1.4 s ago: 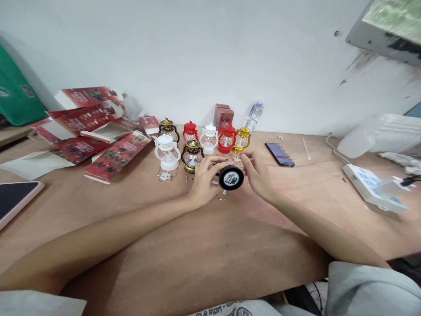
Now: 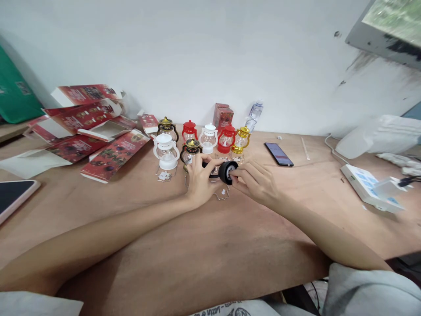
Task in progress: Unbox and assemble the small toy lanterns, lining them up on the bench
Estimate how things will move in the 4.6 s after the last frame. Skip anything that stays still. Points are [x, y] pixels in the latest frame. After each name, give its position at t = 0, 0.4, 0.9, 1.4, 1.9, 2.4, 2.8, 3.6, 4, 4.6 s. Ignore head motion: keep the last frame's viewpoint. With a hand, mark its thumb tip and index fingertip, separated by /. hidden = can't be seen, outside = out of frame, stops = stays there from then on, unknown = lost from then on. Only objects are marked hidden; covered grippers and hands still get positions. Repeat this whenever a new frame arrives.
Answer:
right hand: [236, 175]/[231, 178] [235, 176]/[231, 178] [231, 178]/[232, 181] [232, 178]/[234, 181] [236, 177]/[231, 180] [236, 177]/[231, 181] [234, 176]/[230, 179] [233, 179]/[230, 178] [237, 166]/[236, 167] [230, 177]/[225, 175]

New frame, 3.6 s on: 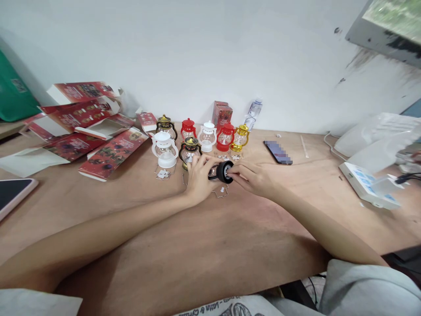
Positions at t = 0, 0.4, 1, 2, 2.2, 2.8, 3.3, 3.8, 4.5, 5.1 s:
black toy lantern: [219, 171] [219, 169] [222, 167] [222, 171] [222, 171] [222, 171] [217, 170] [226, 168] [218, 155] [213, 159]
left hand: [224, 177]/[223, 164] [221, 174]/[219, 161] [224, 173]/[220, 160] [218, 175]/[221, 164] [216, 175]/[221, 164] [218, 175]/[221, 164] [227, 175]/[216, 157] [232, 181]/[221, 159] [236, 205]/[236, 203] [223, 200]/[230, 199]
right hand: [232, 176]/[228, 176] [235, 164]/[235, 165] [229, 175]/[224, 173] [231, 179]/[226, 175] [230, 179]/[226, 177] [235, 176]/[231, 177] [222, 182]/[224, 186] [233, 178]/[228, 162] [215, 151]/[226, 143] [213, 151]/[218, 141]

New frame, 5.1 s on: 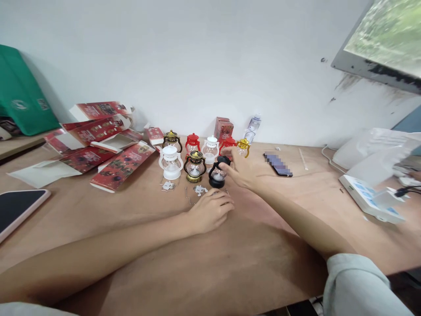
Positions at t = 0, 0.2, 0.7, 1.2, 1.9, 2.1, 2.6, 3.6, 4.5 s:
red printed lantern box: [225, 133] [225, 133] [224, 132] [225, 131] [217, 199] [212, 209] [200, 223] [189, 182] [206, 172]
gold toy lantern: hidden hidden hidden hidden hidden hidden hidden [206, 183] [225, 174]
left hand: [227, 212]/[234, 211] [232, 222]/[243, 220] [239, 264]/[258, 247] [237, 262]/[253, 244] [206, 206]/[218, 178] [200, 223]/[209, 198] [185, 231]/[200, 211] [175, 196]/[189, 177] [201, 182]/[213, 156]
right hand: [217, 164]/[221, 154] [226, 132]/[228, 125] [226, 133]/[225, 125] [224, 130]/[226, 114] [224, 191]/[221, 183] [220, 200]/[215, 192] [213, 222]/[207, 213] [228, 194]/[215, 184] [240, 177]/[232, 180]

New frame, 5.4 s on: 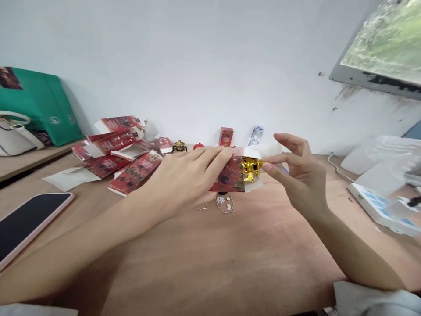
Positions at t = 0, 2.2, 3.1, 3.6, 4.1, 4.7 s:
red printed lantern box: [227, 173] [207, 151] [213, 152] [214, 152] [210, 171] [201, 151]
gold toy lantern: [249, 169] [250, 185] stops
left hand: [216, 183]/[228, 153] [197, 130]/[212, 138] [206, 160]/[210, 146] [199, 161]/[202, 149] [192, 189]/[212, 121] [186, 152]/[201, 138]
right hand: [264, 165]/[263, 165] [204, 166]/[189, 125] [206, 163]/[214, 136] [212, 159]/[210, 135] [226, 187]/[207, 144] [223, 159]/[225, 119]

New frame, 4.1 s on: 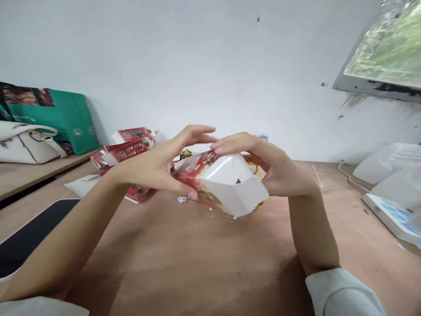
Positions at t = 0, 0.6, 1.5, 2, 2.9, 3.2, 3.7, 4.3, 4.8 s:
red printed lantern box: [217, 180] [208, 161] [204, 138] [206, 132] [214, 136] [221, 145] [212, 119] [157, 143] [170, 152]
left hand: [200, 196]/[219, 134] [195, 162]/[208, 148] [200, 156]/[199, 125] [201, 150]/[197, 123] [207, 156]/[207, 126] [206, 154]/[207, 157] [178, 132]/[171, 123] [156, 144]/[144, 135] [167, 147]/[153, 139]
right hand: [233, 195]/[215, 156] [229, 168]/[230, 132] [233, 159]/[233, 158] [226, 149]/[225, 137] [227, 143]/[223, 143] [225, 146]/[244, 109] [248, 126]/[258, 108] [282, 119]/[278, 114] [261, 165]/[273, 142]

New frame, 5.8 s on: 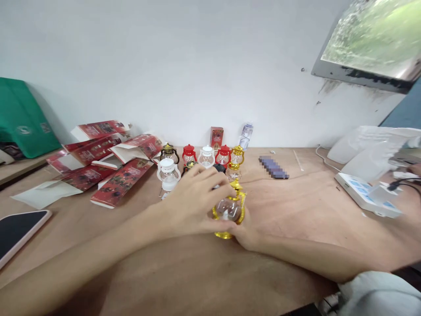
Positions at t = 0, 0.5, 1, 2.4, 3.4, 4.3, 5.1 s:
gold toy lantern: [229, 211] [217, 211] [215, 211] [208, 222] [212, 217] [216, 203] [242, 259]
left hand: [235, 219]/[230, 197] [220, 187]/[212, 193] [225, 193]/[212, 197] [217, 179]/[196, 189] [205, 162]/[191, 175] [215, 169]/[197, 182] [252, 208]/[252, 212]
right hand: [217, 223]/[220, 201] [203, 218]/[207, 205] [203, 219]/[206, 206] [203, 253]/[198, 230] [210, 245]/[199, 228] [202, 220]/[207, 207] [237, 309]/[222, 242]

